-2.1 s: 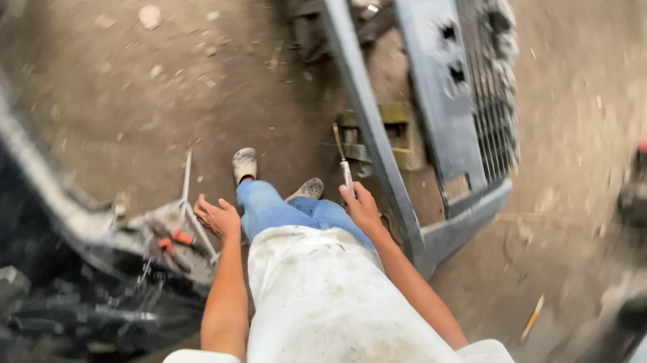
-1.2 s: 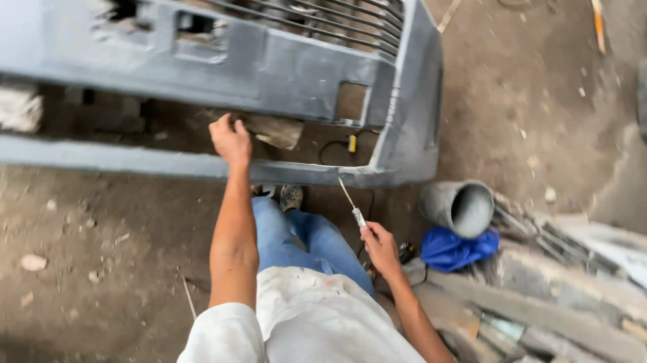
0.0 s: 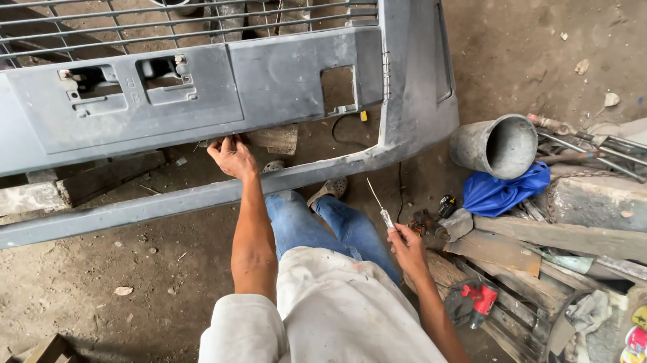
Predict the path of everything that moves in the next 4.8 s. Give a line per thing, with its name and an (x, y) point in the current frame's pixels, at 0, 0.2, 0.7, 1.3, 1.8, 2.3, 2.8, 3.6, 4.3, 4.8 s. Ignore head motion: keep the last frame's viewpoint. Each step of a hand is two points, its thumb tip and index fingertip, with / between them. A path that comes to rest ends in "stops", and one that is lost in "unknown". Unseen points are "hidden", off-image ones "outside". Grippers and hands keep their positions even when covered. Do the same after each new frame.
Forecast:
screwdriver with a clear handle: (384, 214) (382, 213) (387, 215) (386, 214) (410, 207) (393, 147) (383, 122) (343, 74) (327, 78) (326, 81)
left hand: (236, 133)/(230, 133) (237, 133)/(232, 131) (244, 136)/(235, 137) (238, 133)/(233, 142) (236, 157)/(232, 160) (371, 169)/(366, 169) (362, 147)/(359, 144) (301, 128)/(291, 121) stops
right hand: (390, 231)/(388, 227) (388, 228)/(385, 225) (392, 231)/(391, 227) (392, 231)/(390, 227) (400, 219)/(402, 217) (377, 164)/(375, 162) (371, 141)/(371, 141) (336, 88)/(338, 86) stops

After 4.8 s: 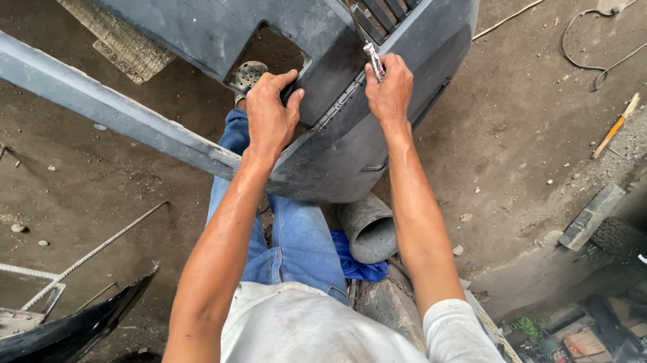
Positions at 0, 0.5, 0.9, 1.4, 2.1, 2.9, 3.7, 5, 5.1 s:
screwdriver with a clear handle: (369, 49) (396, 56) (397, 55) (283, 96) (214, 48) (240, 65) (371, 167) (418, 129) (417, 127)
left hand: (300, 91)/(293, 70) (301, 93)/(294, 72) (302, 96)/(292, 75) (179, 122)/(169, 112) (77, 93)/(58, 78) (183, 76)/(169, 23) (235, 85)/(219, 42) (177, 46)/(179, 27) (177, 46)/(179, 26)
right hand: (367, 64)/(378, 67) (377, 72)/(377, 71) (372, 73)/(374, 71) (266, 119)/(270, 116) (203, 64)/(210, 63) (218, 73)/(225, 72) (358, 181)/(364, 171) (419, 142)/(424, 129) (419, 140)/(424, 125)

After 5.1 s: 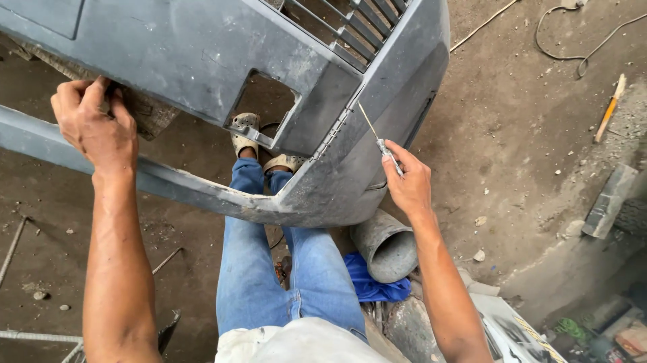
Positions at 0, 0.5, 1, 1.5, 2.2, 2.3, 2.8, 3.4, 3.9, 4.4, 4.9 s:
screwdriver with a clear handle: (381, 144) (380, 137) (382, 136) (381, 135) (386, 139) (383, 140) (381, 138) (380, 132) (371, 102) (361, 105) (354, 106)
left hand: (112, 108)/(109, 88) (107, 110)/(103, 90) (102, 114)/(102, 91) (100, 115)/(100, 95) (102, 113)/(102, 105) (103, 108)/(103, 98) (108, 108)/(95, 84) (290, 141)/(295, 141) (317, 148)/(321, 146) (323, 146)/(326, 143) (299, 120)/(301, 119)
right hand: (385, 158)/(388, 141) (385, 149)/(387, 134) (389, 147)/(389, 133) (389, 143)/(389, 132) (387, 151)/(390, 137) (384, 151)/(387, 138) (385, 150)/(389, 133) (385, 142)/(387, 125) (378, 112)/(378, 98) (376, 126)/(364, 102) (375, 122)/(357, 103)

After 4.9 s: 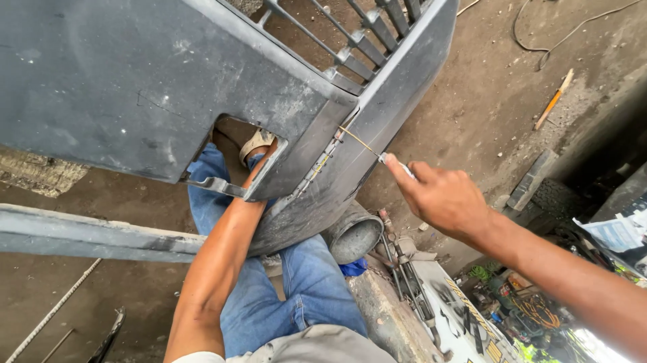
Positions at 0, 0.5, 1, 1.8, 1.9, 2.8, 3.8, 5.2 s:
screwdriver with a clear handle: (383, 158) (367, 153) (372, 169) (429, 207) (413, 200) (396, 192) (390, 180) (382, 168)
left hand: (291, 138)/(292, 132) (237, 248)/(230, 234) (319, 218)/(278, 186) (310, 182)/(281, 181) (311, 178)/(283, 177) (311, 176)/(282, 176) (321, 172)/(283, 180) (316, 169)/(286, 166)
right hand: (408, 186)/(389, 157) (402, 183)/(377, 149) (381, 178)/(379, 163) (444, 230)/(441, 204) (426, 217)/(422, 196) (409, 206)/(402, 188) (414, 205)/(395, 177) (412, 192)/(386, 161)

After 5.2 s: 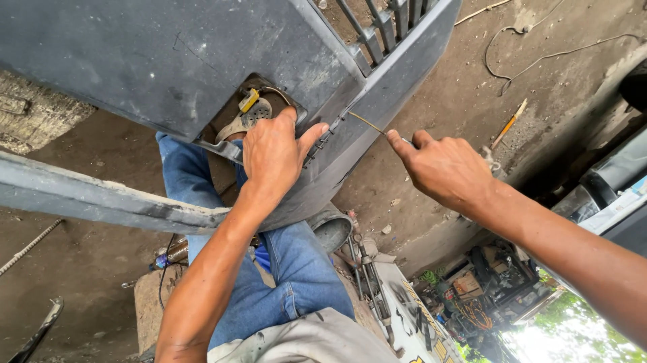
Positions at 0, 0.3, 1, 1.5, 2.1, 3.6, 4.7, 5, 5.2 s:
screwdriver with a clear handle: (389, 135) (388, 135) (383, 134) (394, 139) (387, 136) (380, 122) stops
left hand: (326, 128)/(292, 125) (328, 128)/(293, 128) (325, 124)/(292, 128) (291, 184)/(270, 184) (296, 166)/(280, 171) (298, 159)/(281, 170) stops
right hand: (418, 159)/(393, 129) (398, 144)/(391, 135) (396, 149)/(386, 130) (404, 153)/(398, 132) (433, 160)/(390, 127) (385, 125)/(386, 126) (388, 134)/(385, 125) (405, 151)/(386, 120) (410, 150)/(385, 113)

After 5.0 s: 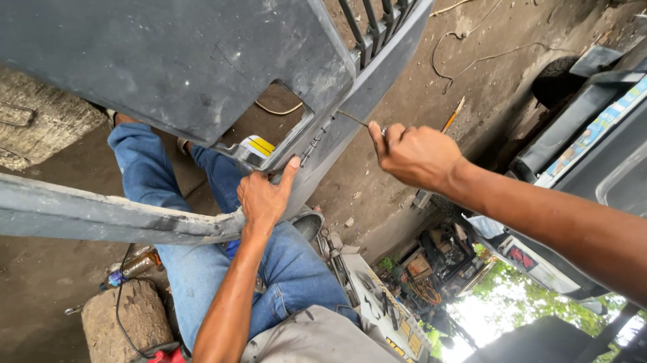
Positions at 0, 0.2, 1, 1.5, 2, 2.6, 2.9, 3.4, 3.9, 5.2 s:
screwdriver with a clear handle: (372, 127) (372, 127) (368, 125) (369, 123) (367, 124) (370, 131) (366, 125) (353, 118) (413, 173) (366, 191)
left hand: (297, 163)/(276, 172) (298, 162)/(276, 174) (297, 160)/(273, 171) (296, 160)/(274, 171) (296, 159)/(273, 171) (294, 160)/(271, 172) (292, 160)/(270, 172) (288, 156)/(268, 163) (289, 163)/(267, 179) (181, 163)/(164, 138)
right hand: (396, 150)/(377, 123) (401, 149)/(376, 117) (389, 148)/(372, 121) (378, 126)/(373, 128) (372, 126)/(389, 139) (378, 135)/(374, 127) (388, 149)/(370, 120) (360, 127)/(355, 113) (428, 182)/(418, 177) (375, 207)/(367, 194)

